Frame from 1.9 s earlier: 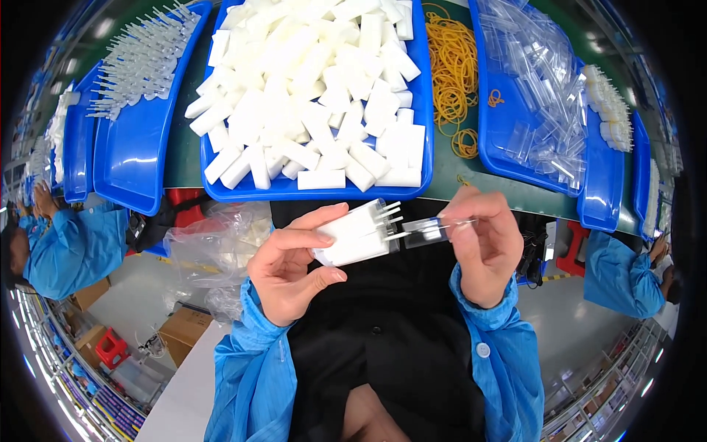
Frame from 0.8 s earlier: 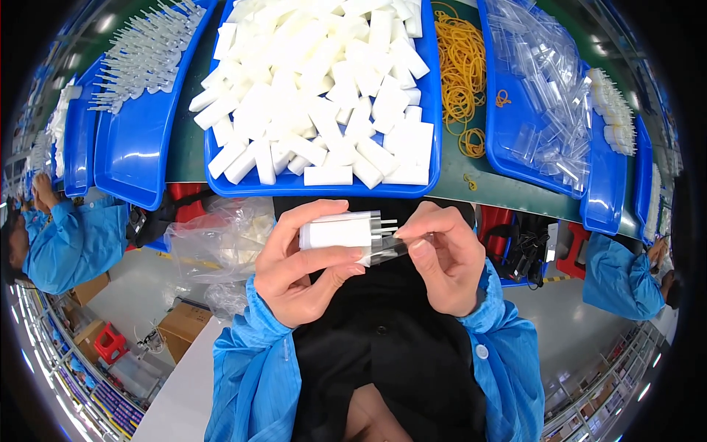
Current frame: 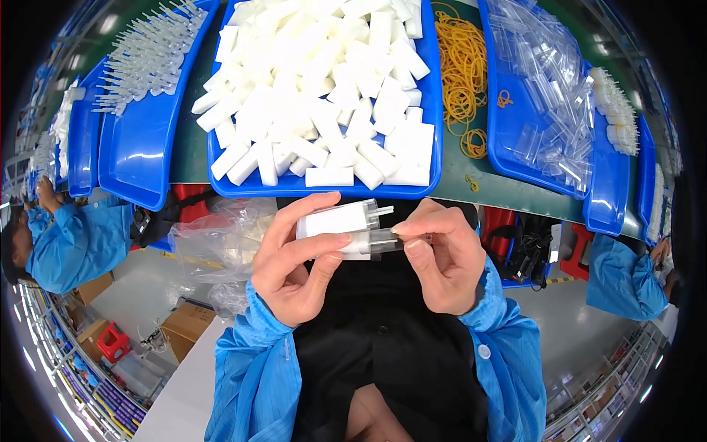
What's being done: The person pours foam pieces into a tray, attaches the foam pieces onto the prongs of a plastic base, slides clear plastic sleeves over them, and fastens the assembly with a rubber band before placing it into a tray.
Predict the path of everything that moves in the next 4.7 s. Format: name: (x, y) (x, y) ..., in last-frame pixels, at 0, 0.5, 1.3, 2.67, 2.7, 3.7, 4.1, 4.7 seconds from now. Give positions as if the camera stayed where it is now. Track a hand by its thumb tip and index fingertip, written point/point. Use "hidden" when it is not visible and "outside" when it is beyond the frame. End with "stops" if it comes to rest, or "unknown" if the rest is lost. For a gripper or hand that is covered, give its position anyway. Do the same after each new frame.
white foam bundle on pronged base: (335, 229) (345, 227) (361, 233) (368, 242) (368, 242) (376, 291) (324, 251) (330, 247)
clear plastic sleeve: (378, 240) (378, 237) (380, 244) (381, 257) (381, 257) hidden hidden hidden
yellow rubber band: (505, 98) (505, 98) (505, 98) (505, 98) (505, 98) (505, 98) (505, 98) (496, 170)
left hand: (348, 253)/(345, 238) (352, 250)/(353, 232) (355, 270)/(354, 236) (351, 281)/(349, 218) (351, 283)/(349, 220) (368, 336)/(396, 273) (368, 287)/(355, 266) (377, 278)/(364, 260)
right hand: (403, 245)/(404, 228) (416, 239)/(416, 221) (416, 234)/(415, 223) (411, 261)/(411, 235) (410, 261)/(412, 236) (371, 294)/(381, 260) (526, 111)/(535, 105) (506, 162)/(515, 161)

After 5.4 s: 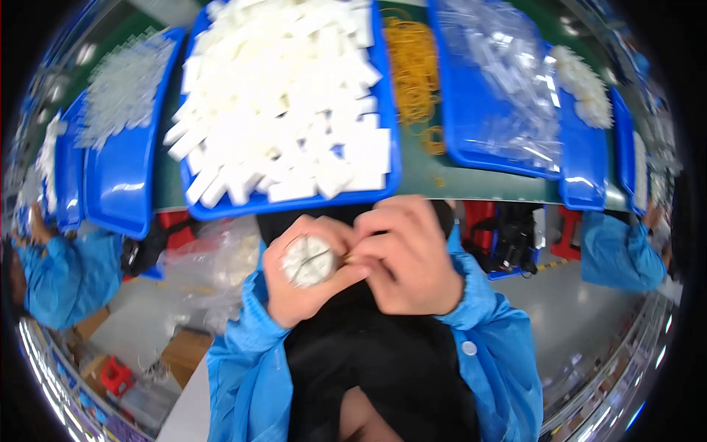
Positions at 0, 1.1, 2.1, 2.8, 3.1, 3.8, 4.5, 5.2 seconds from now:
white foam bundle on pronged base: (308, 261) (246, 263) (352, 265) (281, 250) (319, 248) (306, 246) (354, 268) (356, 292)
yellow rubber band: (351, 260) (333, 277) (330, 276) (332, 249) (369, 244) (311, 270) (355, 277) (358, 309)
left hand: (366, 272)/(341, 248) (264, 302)/(256, 269) (379, 282)/(360, 214) (341, 266)/(310, 240) (361, 262)/(337, 240) (347, 256)/(302, 194) (335, 318)/(305, 197) (355, 322)/(345, 268)
right hand: (366, 255)/(366, 250) (404, 268)/(393, 275) (352, 286)/(339, 254) (351, 277)/(342, 243) (344, 282)/(339, 182) (386, 244)/(386, 222) (368, 289)/(371, 224) (375, 310)/(368, 234)

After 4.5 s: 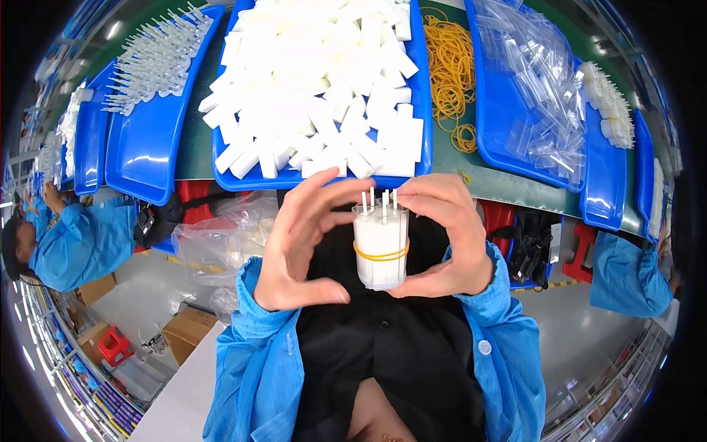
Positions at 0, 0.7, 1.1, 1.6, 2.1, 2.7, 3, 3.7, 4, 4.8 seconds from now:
white foam bundle on pronged base: (381, 248) (381, 272) (407, 283) (625, 152) (606, 119) hidden hidden hidden hidden hidden
yellow rubber band: (381, 256) (380, 289) (392, 306) hidden hidden hidden hidden hidden hidden hidden
plastic base with prongs: hidden hidden hidden hidden hidden hidden hidden (122, 110) (105, 159) (314, 233)
left hand: (356, 296)/(341, 171) (374, 305)/(374, 245) (384, 306)/(405, 278) (238, 199)/(246, 184) (195, 179)/(212, 172) (140, 188)/(143, 182) (125, 152)/(119, 146) (134, 116)/(120, 115) (116, 170)/(104, 157) (319, 271)/(314, 213)
right hand: (391, 273)/(406, 202) (395, 295)/(402, 211) (398, 320)/(392, 272) (615, 140)/(625, 153) (599, 118)/(614, 117) (596, 111)/(601, 116) (582, 83)/(584, 83) (355, 67)/(344, 41) (349, 66)/(315, 49) (435, 170)/(422, 175)

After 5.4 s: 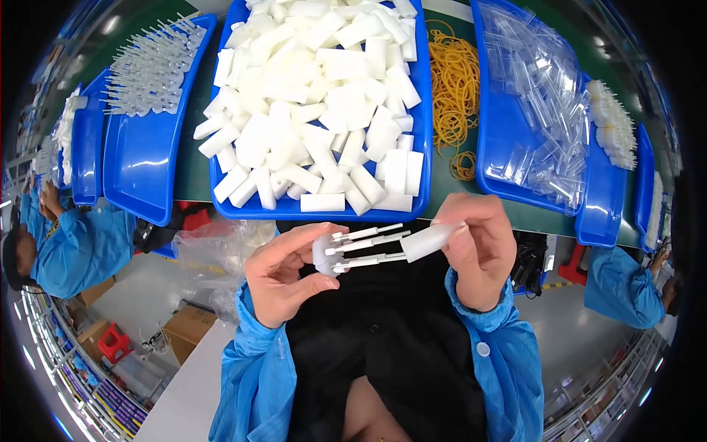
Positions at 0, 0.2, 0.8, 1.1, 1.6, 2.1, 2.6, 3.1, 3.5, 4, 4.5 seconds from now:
plastic base with prongs: (329, 254) (321, 250) (324, 249) (316, 260) (297, 249) (308, 240) (305, 239) (308, 244) (318, 255) (291, 246) (297, 249)
white foam piece: (429, 241) (424, 240) (383, 243) (350, 269) (327, 255) (342, 250) (342, 242) (344, 244) hidden hidden hidden
white foam piece: (395, 170) (395, 170) (395, 170) (395, 170) (394, 159) (405, 175) (406, 219) (400, 231) (354, 258) (314, 255) (326, 260)
left hand: (340, 288)/(327, 225) (335, 279)/(316, 220) (342, 281)/(320, 221) (334, 291)/(317, 228) (306, 269)/(299, 225) (310, 257)/(310, 212) (314, 260)/(299, 211) (320, 265)/(301, 218) (330, 277)/(306, 222) (294, 263)/(287, 219) (296, 262)/(293, 228)
right hand: (454, 234)/(444, 218) (447, 236)/(446, 218) (404, 237)/(409, 223) (378, 275)/(387, 250) (375, 205)/(376, 184) (421, 192)/(419, 169) (425, 217)/(418, 200) (418, 230)/(417, 212) (378, 255)/(393, 247) (402, 169)/(417, 139) (403, 151)/(403, 140)

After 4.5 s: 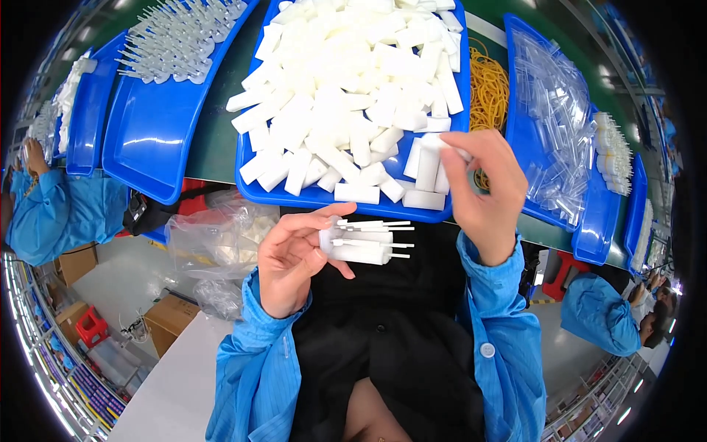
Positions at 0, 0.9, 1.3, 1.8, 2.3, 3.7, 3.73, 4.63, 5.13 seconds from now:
plastic base with prongs: (329, 240) (342, 241) (347, 245) (348, 247) (324, 244) (346, 246) (346, 246) (348, 254) (327, 243)
white foam piece: (429, 161) (450, 223) (449, 218) (393, 247) (356, 250) hidden hidden hidden hidden
white foam piece: hidden hidden hidden hidden hidden (450, 225) (450, 225) (384, 262) (360, 257)
left hand: (327, 254)/(327, 217) (355, 266)/(340, 216) (361, 268)/(344, 222) (364, 272)/(350, 227) (337, 269)/(326, 222) (359, 266)/(347, 218) (359, 266)/(347, 217) (359, 276)/(352, 237) (325, 262)/(326, 222)
right hand: (446, 154)/(449, 144) (471, 214)/(461, 197) (475, 199)/(459, 190) (416, 250)/(421, 231) (437, 174)/(450, 142) (475, 215)/(461, 203) (476, 215)/(460, 204) (406, 264)/(419, 249) (423, 148)/(421, 133)

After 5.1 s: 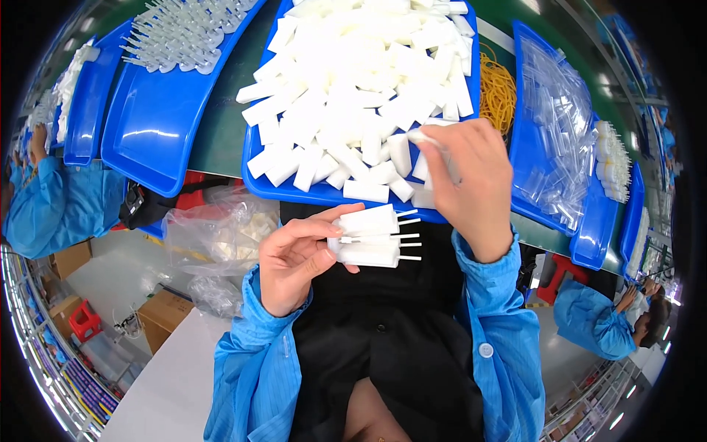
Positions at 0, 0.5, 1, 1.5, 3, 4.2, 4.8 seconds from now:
plastic base with prongs: (335, 241) (337, 234) (354, 239) (364, 236) (381, 246) (374, 235) (366, 209)
white foam piece: (433, 141) (447, 217) (399, 238) (397, 248) (406, 267) hidden hidden
clear plastic sleeve: hidden hidden hidden hidden (520, 172) (513, 220) (511, 207)
left hand: (333, 260)/(335, 220) (352, 258)/(338, 217) (370, 268)/(363, 227) (375, 268)/(367, 226) (378, 264)/(389, 222) (375, 256)/(384, 216) (362, 231)/(370, 195)
right hand: (431, 149)/(431, 134) (468, 205)/(467, 193) (422, 238)/(426, 228) (419, 255)/(441, 244) (519, 180)/(533, 180) (479, 218)/(490, 205) (492, 223)/(503, 171)

